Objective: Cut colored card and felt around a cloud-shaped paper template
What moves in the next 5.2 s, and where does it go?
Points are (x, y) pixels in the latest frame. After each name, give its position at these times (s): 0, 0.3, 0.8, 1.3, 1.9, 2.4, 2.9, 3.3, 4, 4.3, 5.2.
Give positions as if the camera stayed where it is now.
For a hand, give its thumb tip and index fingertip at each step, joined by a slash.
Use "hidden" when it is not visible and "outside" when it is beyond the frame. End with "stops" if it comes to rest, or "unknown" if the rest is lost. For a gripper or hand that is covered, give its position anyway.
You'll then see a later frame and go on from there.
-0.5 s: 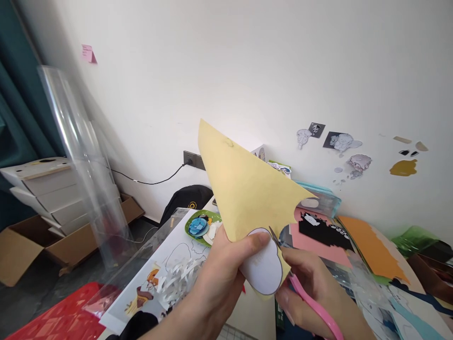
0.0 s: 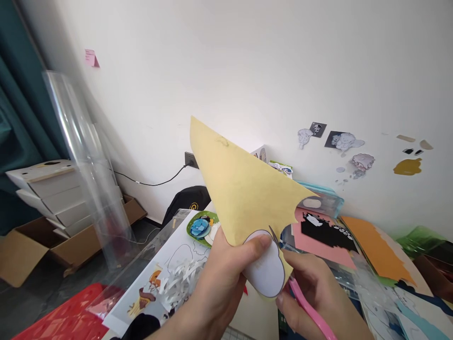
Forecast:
yellow card sheet: (244, 192) (244, 193) (243, 193) (249, 195) (259, 197) (260, 195) (264, 196) (269, 196) (290, 175) (291, 168) (293, 165)
white cloud-shaped paper template: (264, 264) (266, 266) (266, 265) (266, 268) (266, 273) (264, 269) (262, 273) (263, 277) (277, 230) (274, 230) (243, 225)
pink-handled scissors: (293, 281) (295, 283) (295, 283) (297, 284) (301, 286) (303, 286) (301, 286) (303, 291) (306, 262) (296, 262) (273, 271)
left hand: (272, 232)/(261, 196) (272, 232)/(262, 194) (270, 231)/(259, 194) (273, 235)/(261, 197) (276, 240)/(263, 201) (276, 235)/(267, 201) (279, 242)/(276, 215) (282, 246)/(278, 214) (252, 215)/(213, 185) (284, 252)/(273, 231) (267, 232)/(258, 215)
right hand: (268, 291)/(260, 275) (271, 292)/(262, 275) (275, 290)/(271, 297) (278, 295)/(282, 303) (283, 297)/(303, 304) (284, 301)/(302, 310) (281, 298)/(287, 301) (285, 298)/(305, 311) (279, 255)/(282, 262) (267, 254)/(273, 259) (251, 264)/(251, 281)

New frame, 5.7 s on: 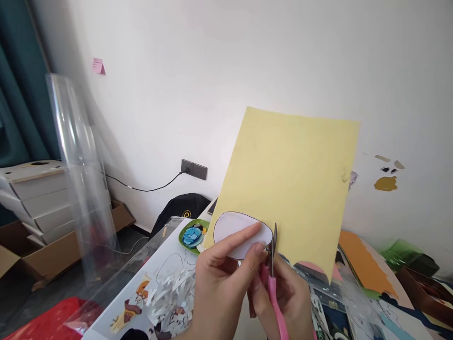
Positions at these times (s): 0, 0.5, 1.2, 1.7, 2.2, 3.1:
yellow card sheet: (288, 189) (287, 196) (256, 194) (237, 184) (247, 200) (247, 206)
white cloud-shaped paper template: (242, 235) (250, 234) (238, 258) (231, 251) (240, 268) (240, 274)
pink-handled scissors: (272, 281) (281, 277) (272, 280) (277, 280) (283, 287) (285, 288)
left hand: (265, 245)/(259, 228) (273, 256)/(275, 229) (245, 230)/(208, 186) (240, 219)/(234, 207) (251, 231)/(245, 216) (253, 234)/(246, 218)
right hand: (247, 268)/(251, 285) (254, 266)/(256, 279) (264, 277)/(265, 287) (252, 291)/(254, 283) (259, 302)/(266, 301) (265, 303)/(273, 309)

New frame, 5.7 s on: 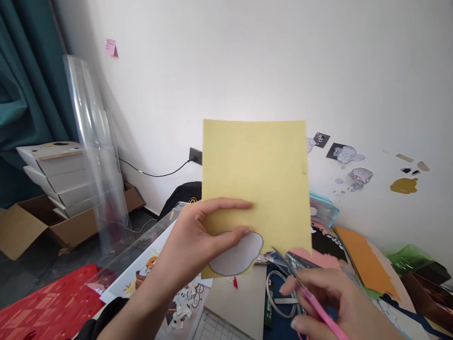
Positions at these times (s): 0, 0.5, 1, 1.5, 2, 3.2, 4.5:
yellow card sheet: (256, 192) (281, 213) (322, 185) (316, 186) (325, 190) (301, 189) (304, 188)
white cloud-shaped paper template: (235, 253) (245, 265) (250, 215) (250, 215) (250, 215) (245, 215) (244, 218)
pink-handled scissors: hidden (345, 258) (370, 269) (360, 264) (312, 284) (287, 272) (277, 265)
left hand: (253, 227)/(253, 210) (261, 242)/(265, 228) (269, 229)/(271, 221) (272, 227)/(269, 215) (270, 226)/(271, 217) (264, 223)/(260, 210) (266, 221)/(257, 208)

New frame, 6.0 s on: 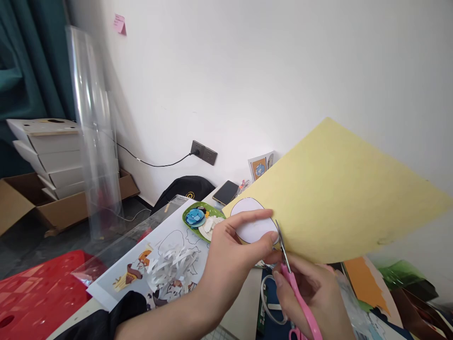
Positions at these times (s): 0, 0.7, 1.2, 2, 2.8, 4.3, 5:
yellow card sheet: (329, 196) (326, 198) (330, 197) (323, 201) (318, 205) (310, 204) (314, 206)
left hand: (279, 232)/(273, 216) (281, 232)/(275, 217) (275, 227)/(270, 215) (279, 230)/(276, 215) (274, 227)/(272, 214) stops
right hand: (270, 281)/(260, 259) (274, 277)/(263, 277) (273, 279)/(269, 282) (268, 282)/(264, 275) (272, 282)/(264, 280) (260, 280)/(262, 277) (264, 282)/(258, 275)

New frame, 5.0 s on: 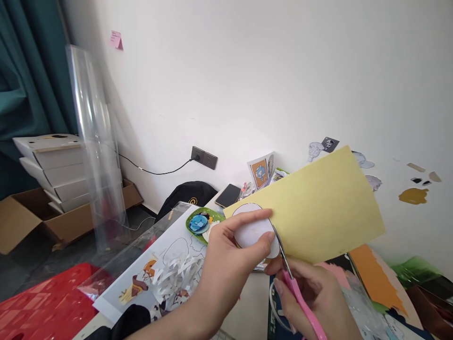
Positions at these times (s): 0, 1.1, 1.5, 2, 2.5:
yellow card sheet: (317, 208) (319, 208) (305, 210) (280, 214) (284, 219)
white cloud-shaped paper template: (256, 230) (257, 230) (248, 244) (246, 252) (250, 259)
pink-handled scissors: (290, 278) (292, 278) (286, 284) (292, 296) (292, 298)
left hand: (277, 231)/(275, 216) (272, 227)/(271, 213) (258, 245)/(254, 233) (261, 250)/(252, 252) (263, 255)/(255, 257)
right hand: (272, 288)/(265, 282) (276, 286)/(273, 288) (280, 291)/(269, 293) (276, 310)/(269, 297) (276, 315)/(268, 295)

